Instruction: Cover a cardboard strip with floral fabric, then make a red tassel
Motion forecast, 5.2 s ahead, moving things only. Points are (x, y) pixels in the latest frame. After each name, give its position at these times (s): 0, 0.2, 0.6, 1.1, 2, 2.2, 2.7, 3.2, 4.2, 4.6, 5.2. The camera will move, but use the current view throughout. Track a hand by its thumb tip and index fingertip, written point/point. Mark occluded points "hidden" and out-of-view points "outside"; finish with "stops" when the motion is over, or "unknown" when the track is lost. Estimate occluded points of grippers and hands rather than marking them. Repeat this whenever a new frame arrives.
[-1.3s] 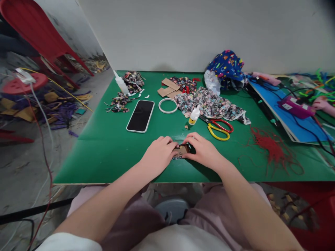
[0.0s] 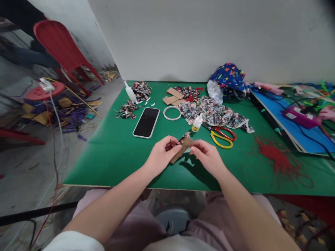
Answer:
brown cardboard strip: (181, 150) (184, 157) (182, 160) (185, 154) (183, 154) (183, 154) (188, 156) (185, 149) (179, 154) stops
dark floral fabric strip: (175, 145) (181, 150) (176, 158) (179, 147) (182, 146) (183, 145) (181, 151) (180, 153) (177, 158) (178, 159) (179, 160)
left hand: (182, 146)/(179, 146) (183, 147)/(184, 143) (181, 147)/(182, 144) (175, 142)/(177, 131) (177, 143)/(181, 138) (180, 147)/(182, 144) (182, 151)/(180, 146) (179, 147)/(173, 142) (175, 142)/(182, 147) (175, 145)/(184, 150) (176, 153)/(185, 150)
right hand: (191, 146)/(190, 149) (191, 147)/(192, 153) (188, 151)/(191, 158) (194, 145)/(195, 152) (194, 142)/(194, 151) (192, 144)/(193, 152) (206, 139)/(196, 137) (191, 148)/(188, 151) (185, 158)/(187, 153) (186, 160)/(185, 152) (186, 162)/(185, 155)

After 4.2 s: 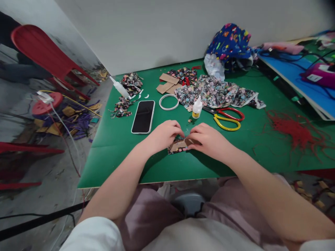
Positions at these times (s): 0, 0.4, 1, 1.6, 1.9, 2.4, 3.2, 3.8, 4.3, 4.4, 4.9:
brown cardboard strip: (181, 145) (181, 145) (182, 147) (182, 149) (182, 149) (181, 150) (182, 152) (184, 153) (187, 153) (183, 153) (182, 153)
dark floral fabric strip: (180, 149) (181, 150) (181, 151) (182, 155) (181, 154) (180, 155) (180, 157) (181, 158) (185, 157) (182, 158) (178, 149)
left hand: (175, 133)/(184, 137) (176, 136)/(186, 140) (178, 144)/(187, 140) (175, 140)/(189, 127) (173, 138)/(194, 126) (177, 132)/(197, 125) (188, 136)/(200, 128) (191, 136)/(201, 131) (193, 140)/(199, 130) (187, 141)/(194, 131) (196, 185)/(184, 157)
right hand: (188, 148)/(190, 142) (189, 150)/(188, 142) (190, 152)/(188, 145) (191, 156)/(188, 148) (192, 156)/(189, 148) (191, 155)/(188, 149) stops

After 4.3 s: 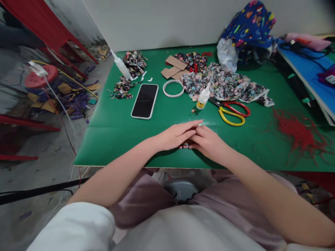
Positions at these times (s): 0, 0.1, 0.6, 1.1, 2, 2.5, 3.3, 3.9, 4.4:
dark floral fabric strip: (185, 146) (181, 147) (179, 138) (178, 138) (183, 136) stops
small glue bottle with yellow label: (203, 98) (203, 98) (203, 98) (203, 98) (203, 98) (203, 98) (203, 98) (209, 93) (224, 85)
left hand: (195, 130)/(202, 121) (189, 130)/(197, 121) (191, 174)/(183, 147) (204, 178)/(192, 150) (206, 172)/(196, 146) (208, 175)/(200, 145) (203, 175)/(201, 145) stops
right hand: (189, 144)/(186, 139) (189, 145)/(185, 139) (189, 147)/(185, 139) (189, 146)/(185, 138) (200, 144)/(189, 139) (201, 143)/(192, 143) (197, 105)/(200, 90) (202, 97)/(205, 90) (218, 86)/(219, 90)

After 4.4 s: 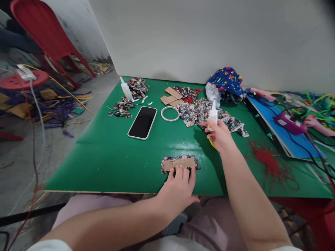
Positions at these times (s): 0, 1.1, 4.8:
small glue bottle with yellow label: (213, 119) (208, 120) (220, 144)
right hand: (208, 120)/(209, 121) (206, 121)/(202, 121) (226, 127)/(213, 133)

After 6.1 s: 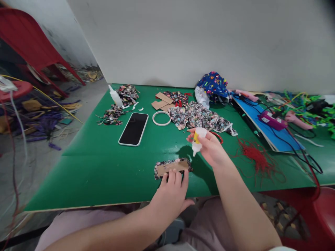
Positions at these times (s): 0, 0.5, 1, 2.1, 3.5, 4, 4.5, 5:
small glue bottle with yellow label: (198, 140) (210, 133) (211, 132) (214, 136) (212, 137) (207, 136) (200, 138) (200, 141)
left hand: (192, 202)/(187, 171) (191, 201)/(187, 171) (191, 200)/(187, 171) (190, 199)/(187, 172) (189, 196)/(187, 171) (184, 198)/(187, 172) (184, 197)/(187, 172) (183, 189)/(187, 171)
right hand: (197, 136)/(193, 130) (216, 128)/(208, 122) (227, 125)/(213, 122) (227, 122)/(215, 125) (216, 127)/(205, 122) (213, 130)/(205, 124) (201, 132)/(195, 126) (193, 138)/(194, 132)

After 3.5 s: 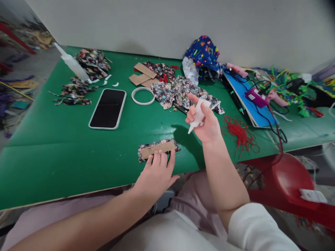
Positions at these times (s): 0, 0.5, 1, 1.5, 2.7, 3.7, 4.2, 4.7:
small glue bottle with yellow label: (199, 114) (193, 113) (186, 116) (186, 120) (150, 134) stops
left hand: (175, 174)/(173, 152) (170, 176)/(173, 152) (171, 175)/(173, 152) (169, 168)/(172, 152) stops
right hand: (203, 102)/(192, 97) (200, 106)/(191, 99) (187, 109)/(180, 103) (178, 116)/(179, 110) (142, 130)/(146, 136) stops

